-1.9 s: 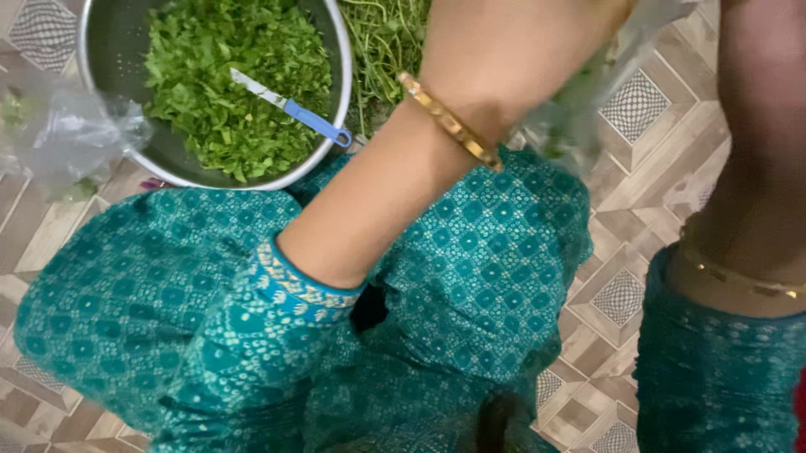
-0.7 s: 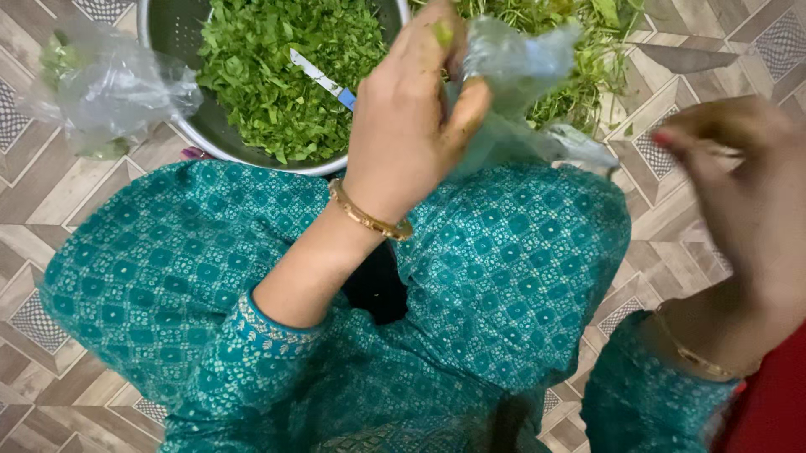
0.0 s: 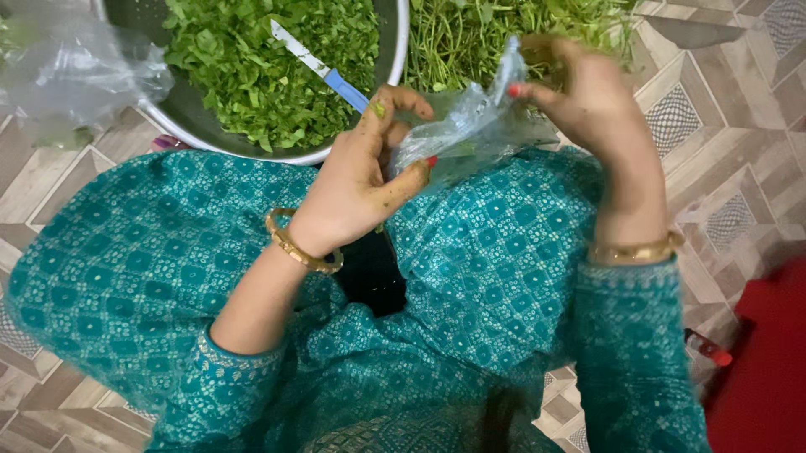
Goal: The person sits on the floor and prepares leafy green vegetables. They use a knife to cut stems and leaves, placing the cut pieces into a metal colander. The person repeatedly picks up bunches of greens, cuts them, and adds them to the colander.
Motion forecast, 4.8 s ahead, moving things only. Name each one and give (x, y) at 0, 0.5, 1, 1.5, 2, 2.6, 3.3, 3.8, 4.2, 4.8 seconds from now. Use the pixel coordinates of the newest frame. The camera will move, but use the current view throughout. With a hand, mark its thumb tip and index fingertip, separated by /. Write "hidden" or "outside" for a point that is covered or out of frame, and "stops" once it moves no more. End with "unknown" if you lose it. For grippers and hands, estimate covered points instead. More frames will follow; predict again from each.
clear bluish plastic bag of dill: (469, 126) (474, 141) (470, 143) (431, 152) (451, 171) (501, 154) (480, 170) (443, 195) stops
bunch of dill: hidden hidden hidden (437, 144) (471, 134) (485, 123) (471, 132) (479, 123) (483, 119) (496, 109)
left hand: (428, 156)/(423, 119) (415, 152)/(413, 118) (384, 132)/(395, 90) (369, 144)/(297, 48) (330, 175)/(299, 130) (454, 111)/(454, 108) (460, 141)/(457, 117) (457, 113)/(488, 84) (473, 121)/(477, 108) (473, 100)/(476, 72)
right hand: (514, 93)/(528, 48) (537, 31)/(538, 17) outside (510, 143)/(516, 128) (517, 207)/(565, 95) (517, 227)/(576, 102) (529, 186)/(573, 113) (548, 159)/(583, 125) (492, 128)/(493, 91) (526, 92)/(522, 88)

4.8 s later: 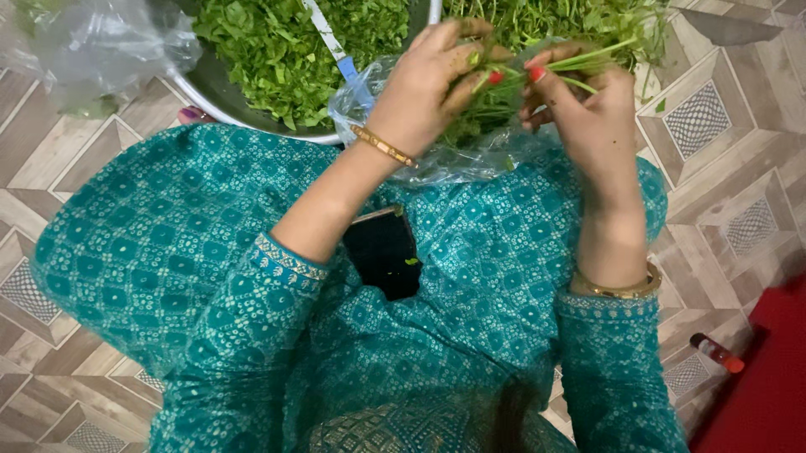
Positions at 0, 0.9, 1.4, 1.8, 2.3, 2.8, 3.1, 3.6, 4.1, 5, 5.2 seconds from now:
clear bluish plastic bag of dill: (460, 145) (460, 145) (460, 145) (457, 128) (470, 124) (428, 97) stops
bunch of dill: (510, 86) (506, 87) (510, 75) (542, 76) (591, 49) (604, 131) (579, 156) (569, 124) (584, 87) (573, 44) (578, 26)
left hand: (487, 79)/(490, 50) (503, 88)/(498, 69) (507, 103)/(500, 28) (481, 106)/(481, 69) (442, 128)/(446, 119) (424, 103)/(429, 92) (531, 143)/(545, 66) (467, 155)/(458, 106) (389, 121)/(384, 115) (418, 99)/(413, 98) (336, 73)/(334, 69)
right hand: (539, 69)/(535, 67) (509, 89)/(527, 56) (501, 80)/(508, 68) (591, 58)/(598, 62) (738, 48)/(721, 47) (781, 113)/(750, 124) (710, 136)/(695, 140) (712, 104)/(692, 108) (747, 81)/(721, 81) (730, 32)/(714, 48) (755, 28)/(739, 32)

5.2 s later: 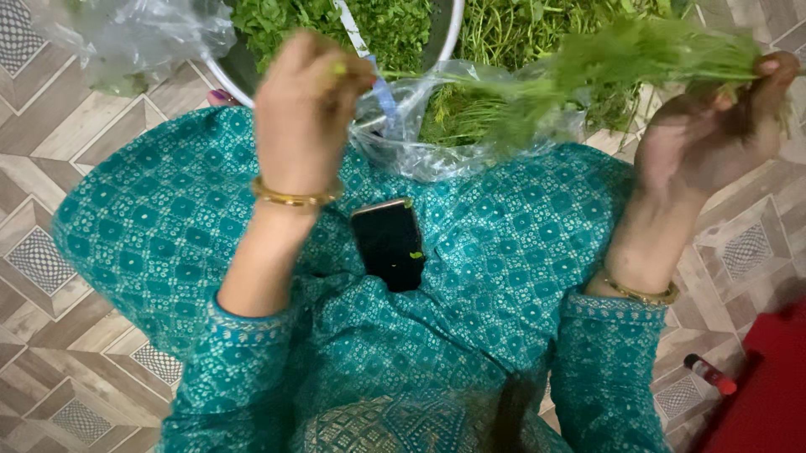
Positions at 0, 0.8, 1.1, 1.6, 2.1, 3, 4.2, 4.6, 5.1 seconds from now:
bunch of dill: (617, 63) (564, 128) (586, 114) (509, 98) (431, 71) outside outside outside (337, 99)
blue-handled knife: (368, 58) (368, 58) (368, 58) (368, 58) (368, 58) (409, 51) (551, 55) (571, 32) (498, 76)
left hand: (365, 76)/(364, 73) (546, 79)/(545, 51) (561, 92)/(568, 64) (521, 50)/(540, 55) outside outside outside outside (343, 50)/(357, 56)
right hand: (784, 83)/(769, 86) (667, 128)/(646, 128) (629, 113)/(626, 110) (616, 62)/(638, 14) (497, 95)/(491, 73) (408, 68)/(416, 33) outside/(552, 54) outside/(576, 36) (485, 5)/(479, 40)

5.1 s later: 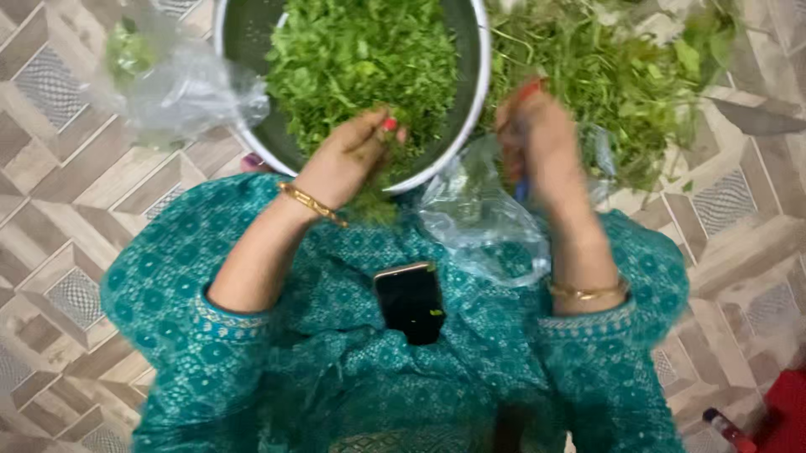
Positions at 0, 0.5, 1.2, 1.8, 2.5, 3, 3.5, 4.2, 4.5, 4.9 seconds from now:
bunch of dill: (382, 170) (390, 155) (387, 143) (369, 139) (377, 153) (378, 145) (386, 147) (401, 147) (375, 135) (390, 153)
blue-handled knife: (519, 157) (389, 115) (413, 134) (411, 114) (401, 120) hidden hidden hidden hidden (378, 115)
left hand: (389, 134)/(399, 136) (398, 144)/(405, 130) (381, 104)/(388, 83) (356, 91)/(363, 68) (337, 144)/(313, 100) (244, 145)/(227, 145) (365, 129)/(357, 101) (393, 133)/(395, 122) (361, 116)/(365, 97) (388, 138)/(389, 115)
right hand: (507, 107)/(502, 128) (413, 125)/(417, 145) (421, 106)/(429, 138) (420, 100)/(435, 141) (402, 111)/(427, 149) (418, 109)/(438, 145) (420, 110)/(437, 147) (412, 112)/(424, 149) (413, 105)/(432, 144) (393, 124)/(407, 149)

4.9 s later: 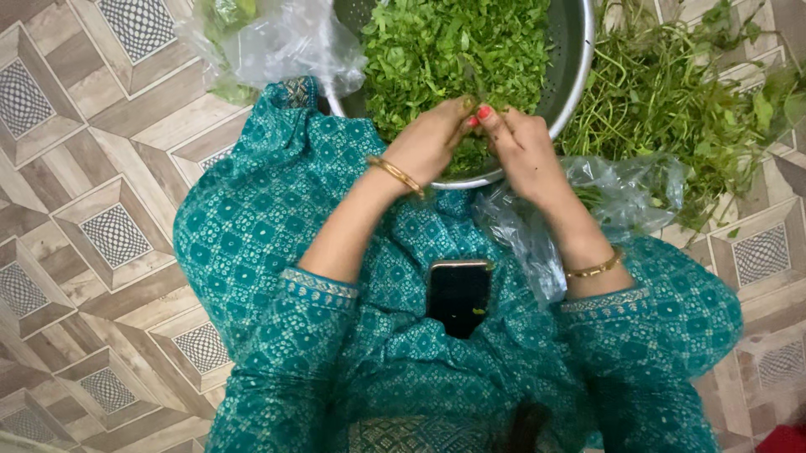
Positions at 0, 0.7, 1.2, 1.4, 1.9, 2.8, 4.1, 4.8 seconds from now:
bunch of dill: (466, 138) (464, 124) (476, 139) (477, 135) (467, 137) (476, 139) (476, 126) (486, 133)
blue-handled knife: (479, 98) (483, 97) (487, 96) (486, 92) (484, 84) hidden (503, 91) (495, 93)
left hand: (471, 123)/(475, 98) (461, 98)/(464, 83) (472, 123)/(471, 105) (466, 123)/(473, 105) (463, 108)/(467, 101) (467, 114)/(479, 95) (469, 100)/(472, 82) (467, 112)/(476, 94)
right hand: (486, 110)/(487, 138) (501, 101)/(501, 137) (493, 104)/(490, 143) (503, 100)/(505, 142) (486, 114)/(488, 120) (503, 100)/(510, 143) stops

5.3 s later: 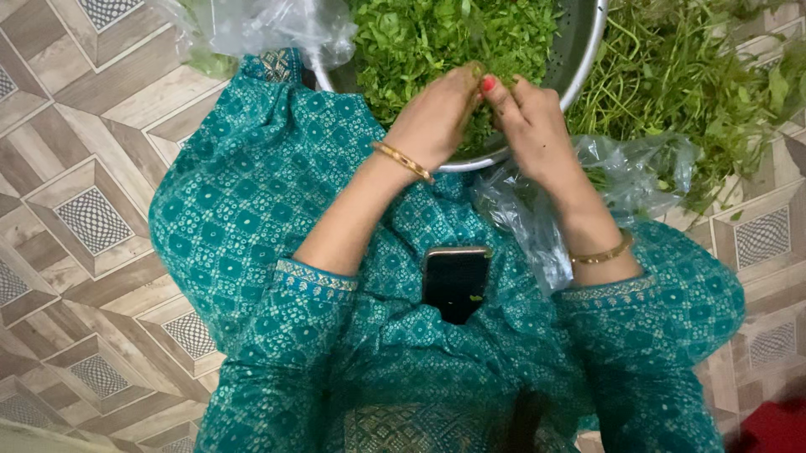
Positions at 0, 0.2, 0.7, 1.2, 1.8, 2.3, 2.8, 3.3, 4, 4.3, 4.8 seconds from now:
bunch of dill: (479, 113) (485, 109) (478, 113) (485, 105) (480, 109) (476, 85) (477, 111) (481, 100) (479, 80) stops
left hand: (481, 93)/(479, 75) (470, 91)/(476, 69) (478, 90)/(480, 60) (467, 86)/(475, 65) (473, 94)/(474, 72) (468, 73)/(469, 48) (482, 103)/(478, 85) (461, 82)/(475, 61) (470, 77)/(474, 67) (456, 69)/(462, 61) (468, 80)/(483, 71)
right hand: (491, 81)/(495, 115) (509, 68)/(500, 107) (492, 79)/(499, 114) (509, 70)/(509, 113) (496, 76)/(493, 106) (492, 77)/(499, 101) (488, 83)/(498, 112) (511, 71)/(513, 120) (488, 77)/(497, 109) (498, 73)/(506, 114) (502, 75)/(494, 99)

